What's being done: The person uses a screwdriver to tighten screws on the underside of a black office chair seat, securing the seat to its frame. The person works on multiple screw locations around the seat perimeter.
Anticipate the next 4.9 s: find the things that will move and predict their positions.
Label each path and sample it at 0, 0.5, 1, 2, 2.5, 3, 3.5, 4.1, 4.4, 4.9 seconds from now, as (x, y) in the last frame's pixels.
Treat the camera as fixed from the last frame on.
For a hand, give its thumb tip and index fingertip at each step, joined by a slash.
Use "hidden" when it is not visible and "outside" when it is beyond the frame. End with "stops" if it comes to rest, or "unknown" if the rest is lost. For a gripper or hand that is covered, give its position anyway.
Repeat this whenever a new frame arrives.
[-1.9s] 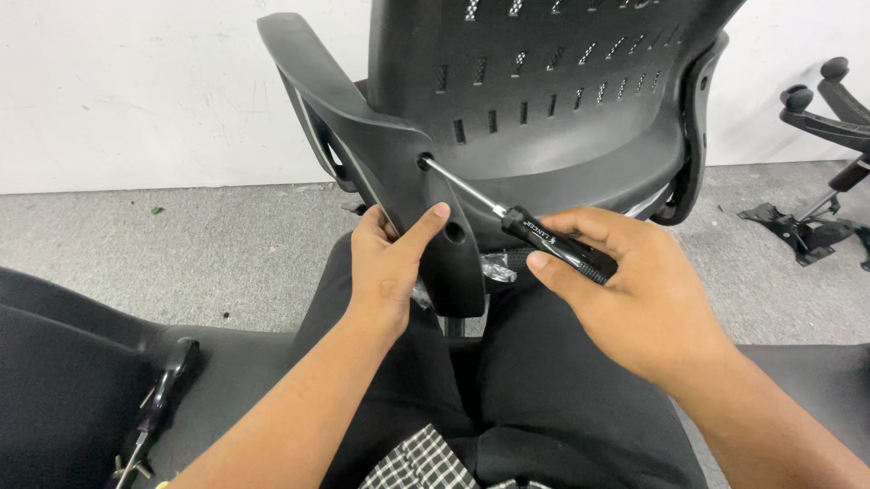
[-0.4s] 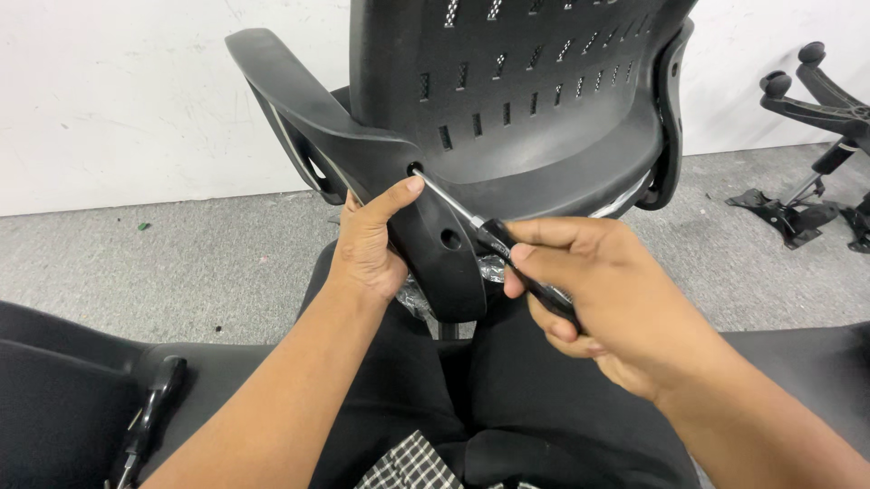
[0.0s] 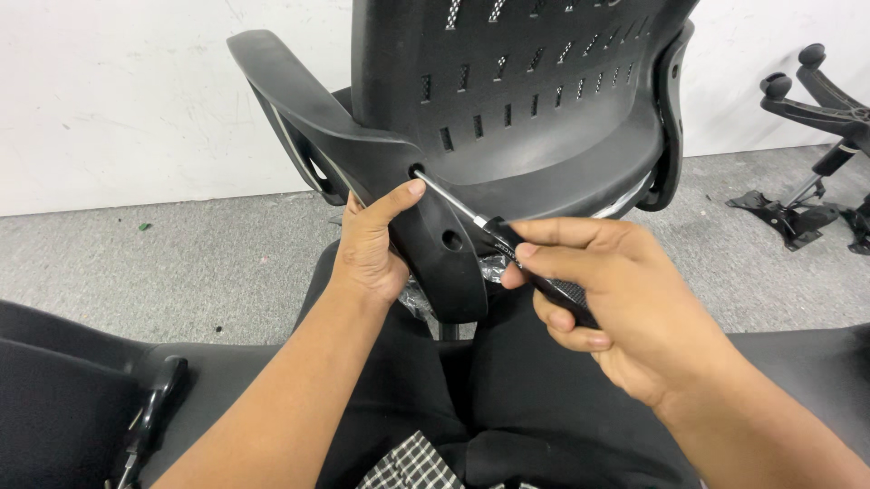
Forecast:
black-handled screwdriver: (506, 240) (532, 244) (643, 229) (634, 245) (604, 237) (674, 236) (678, 225) (697, 205) (693, 206) (687, 207)
black office chair: (496, 136) (498, 134) (466, 145) (450, 143) (409, 143) (415, 141) stops
left hand: (422, 189)/(399, 155) (400, 185)/(376, 155) (300, 162)/(302, 154) (255, 152)/(269, 156) (205, 159)/(218, 163) (308, 192)/(211, 157) (588, 203)/(577, 142) (647, 167)/(602, 133) (646, 157)/(591, 130) (642, 157)/(589, 136)
right hand: (532, 252)/(500, 234) (545, 280)/(539, 243) (647, 267)/(655, 232) (629, 289)/(633, 238) (599, 276)/(598, 219) (689, 260)/(671, 264) (697, 244)/(677, 251) (721, 219)/(692, 231) (715, 220)/(684, 229) (719, 223)/(683, 234)

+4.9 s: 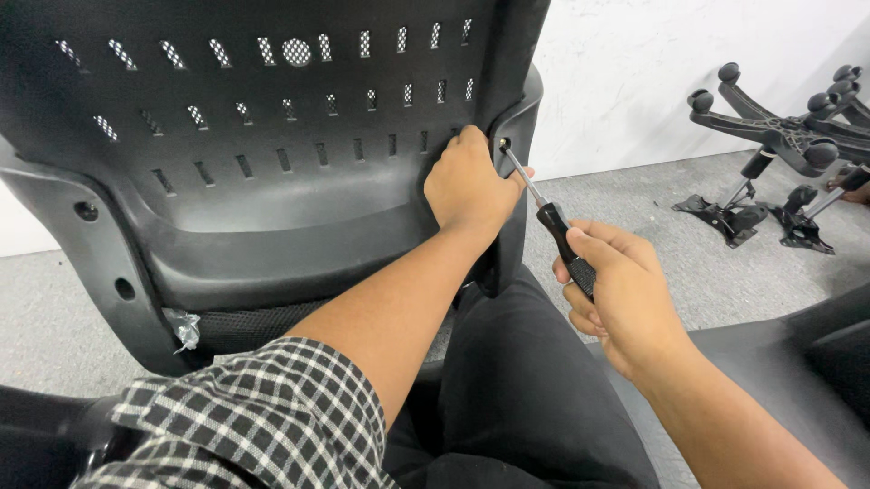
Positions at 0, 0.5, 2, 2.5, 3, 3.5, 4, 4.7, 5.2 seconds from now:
black-handled screwdriver: (553, 221) (550, 215) (559, 198) (572, 209) (568, 210) (568, 224) (545, 247) (555, 259) (504, 229)
black office chair: (310, 163) (307, 161) (304, 160) (306, 162) (311, 150) (299, 167) (277, 164) (279, 163) (283, 175)
left hand: (528, 173)/(480, 154) (527, 170)/(479, 154) (515, 162)/(481, 152) (519, 169)/(536, 106) (502, 207)/(508, 113) (475, 193)/(541, 126) (468, 190)/(531, 119) (477, 152)/(556, 102) (495, 192)/(511, 220)
right hand: (579, 235)/(553, 246) (580, 233)/(553, 237) (589, 194)/(568, 198) (595, 225)/(578, 212) (588, 227)/(578, 209) (577, 240)/(579, 218) (548, 274)/(561, 239) (574, 292)/(559, 271) (515, 269)/(509, 244)

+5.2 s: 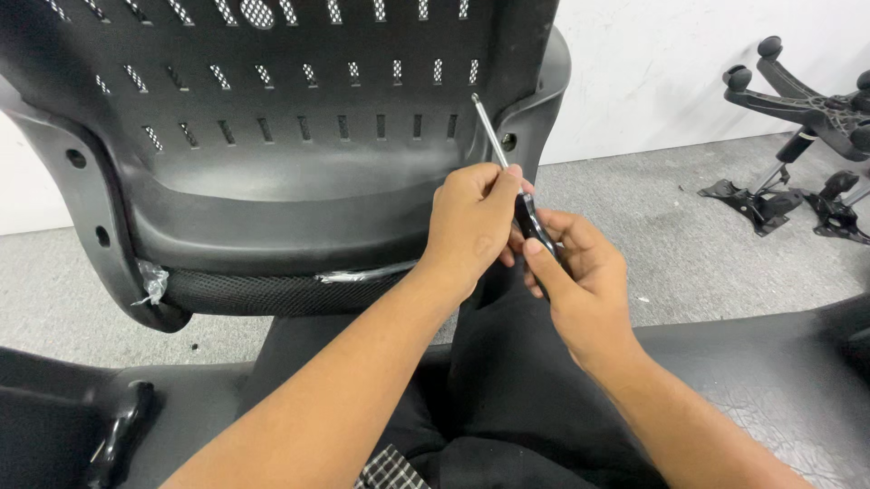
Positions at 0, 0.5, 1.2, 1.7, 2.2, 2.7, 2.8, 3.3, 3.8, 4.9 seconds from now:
black-handled screwdriver: (523, 204) (485, 233) (469, 255) (477, 271) (487, 266) (495, 263) (498, 261) (484, 254) (501, 249) (513, 249)
left hand: (515, 165)/(530, 196) (486, 176)/(501, 212) (477, 195)/(487, 238) (483, 202)/(494, 249) (492, 209)/(510, 241) (498, 199)/(519, 235) (500, 201)/(523, 237) (468, 236)/(499, 283) (483, 229)/(517, 269) (497, 228)/(535, 269)
right hand: (532, 246)/(527, 220) (559, 106)/(529, 116) (541, 107)/(503, 123) (540, 112)/(498, 126) (510, 163)/(511, 156) (500, 163)/(486, 196) (505, 163)/(492, 191) (502, 156)/(497, 174) (511, 156)/(496, 167) (502, 153)/(537, 145)

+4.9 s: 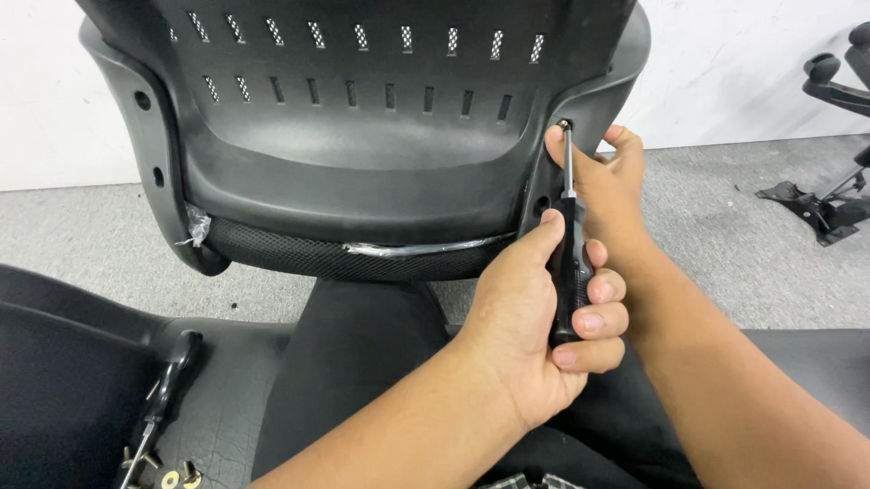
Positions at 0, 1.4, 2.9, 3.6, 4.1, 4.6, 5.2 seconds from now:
black-handled screwdriver: (568, 234) (585, 228) (581, 230) (575, 230) (583, 232) (577, 230) (575, 227)
left hand: (552, 211)/(592, 257) (572, 215)/(611, 236) (562, 221)/(604, 244) (562, 220)/(606, 240) (576, 200)/(608, 226) (570, 185)/(605, 215) (568, 163)/(605, 198)
right hand: (558, 133)/(595, 128) (553, 132)/(556, 108) (552, 135)/(557, 119) (553, 134)/(555, 123) (554, 136)/(559, 132) (548, 136)/(556, 140) (549, 139)/(560, 153)

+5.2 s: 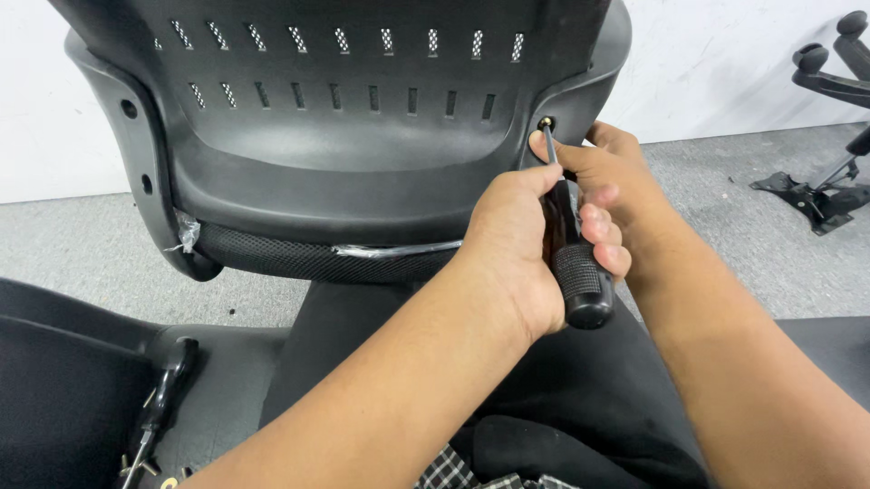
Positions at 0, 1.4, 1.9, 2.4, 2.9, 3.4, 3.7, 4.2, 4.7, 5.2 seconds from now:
black-handled screwdriver: (565, 224) (659, 181) (654, 174) (642, 178) (649, 181) (650, 178) (639, 182) (629, 196) (626, 202) (650, 179)
black office chair: (336, 118) (369, 104) (360, 100) (346, 101) (386, 126) (380, 128) (379, 132) (350, 112) (344, 99) (343, 89)
left hand: (557, 161)/(594, 194) (599, 118)/(619, 90) (587, 98)/(604, 72) (599, 81)/(593, 89) (594, 61)/(584, 83) (536, 119)/(592, 85) (525, 141)/(596, 95) (524, 140)/(603, 97) (518, 144)/(610, 114) (515, 141)/(607, 109)
right hand: (539, 137)/(551, 151) (682, 238)/(691, 191) (666, 231)/(685, 188) (647, 235)/(672, 185) (669, 218)/(664, 205) (668, 224)/(691, 192) (648, 229)/(677, 197) (631, 242)/(653, 212) (611, 248)/(653, 217) (681, 176)/(700, 217)

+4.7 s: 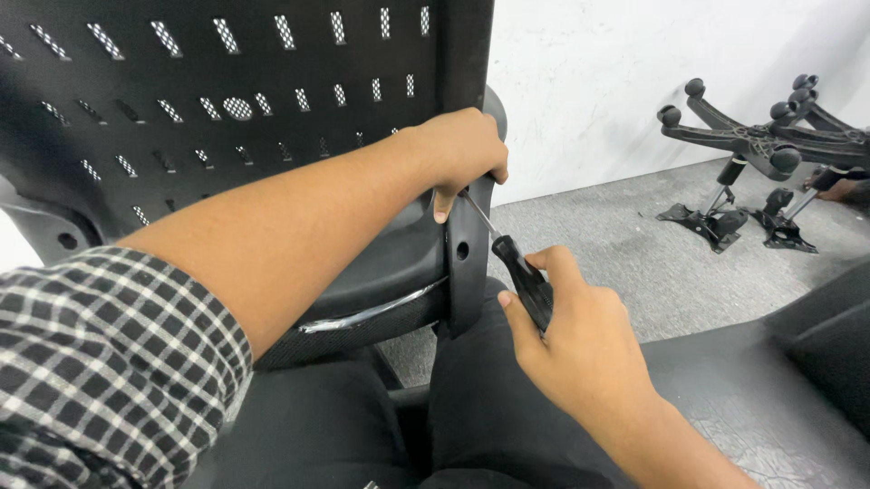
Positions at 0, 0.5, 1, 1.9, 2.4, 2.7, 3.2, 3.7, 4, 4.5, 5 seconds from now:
black-handled screwdriver: (510, 255) (526, 233) (507, 233) (513, 245) (516, 248) (516, 248) (520, 252) (512, 244) (522, 248) stops
left hand: (428, 213)/(499, 177) (425, 211)/(496, 174) (425, 212)/(496, 173) (427, 213)/(526, 120) (431, 217)/(522, 122) (430, 219)/(509, 132) (430, 218)/(503, 126) stops
right hand: (506, 295)/(534, 263) (546, 228)/(570, 257) (508, 256)/(511, 235) (518, 273)/(522, 248) (533, 254)/(529, 256) (528, 260)/(539, 246) (559, 247)/(538, 258) (512, 262)/(525, 258) (550, 244)/(524, 258) (537, 238)/(518, 256) (528, 267)/(527, 233)

